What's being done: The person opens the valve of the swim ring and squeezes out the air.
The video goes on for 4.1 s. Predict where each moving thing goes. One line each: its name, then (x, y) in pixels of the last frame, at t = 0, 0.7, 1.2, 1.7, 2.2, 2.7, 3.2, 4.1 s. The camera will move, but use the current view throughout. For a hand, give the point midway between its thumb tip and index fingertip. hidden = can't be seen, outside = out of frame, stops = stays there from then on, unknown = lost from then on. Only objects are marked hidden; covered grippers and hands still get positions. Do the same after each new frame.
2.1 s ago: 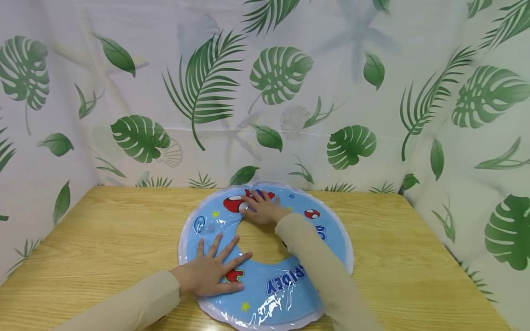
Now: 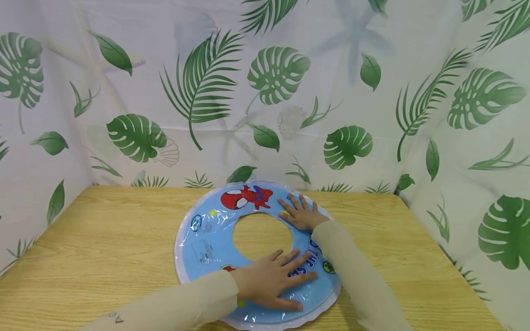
left hand: (314, 280) (316, 291) unknown

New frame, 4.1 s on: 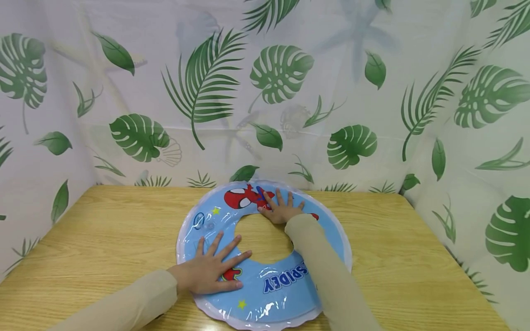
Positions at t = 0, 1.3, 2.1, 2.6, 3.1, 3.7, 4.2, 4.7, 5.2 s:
right hand: (271, 198) (252, 201) (239, 207) (242, 205) (277, 203) (297, 208) unknown

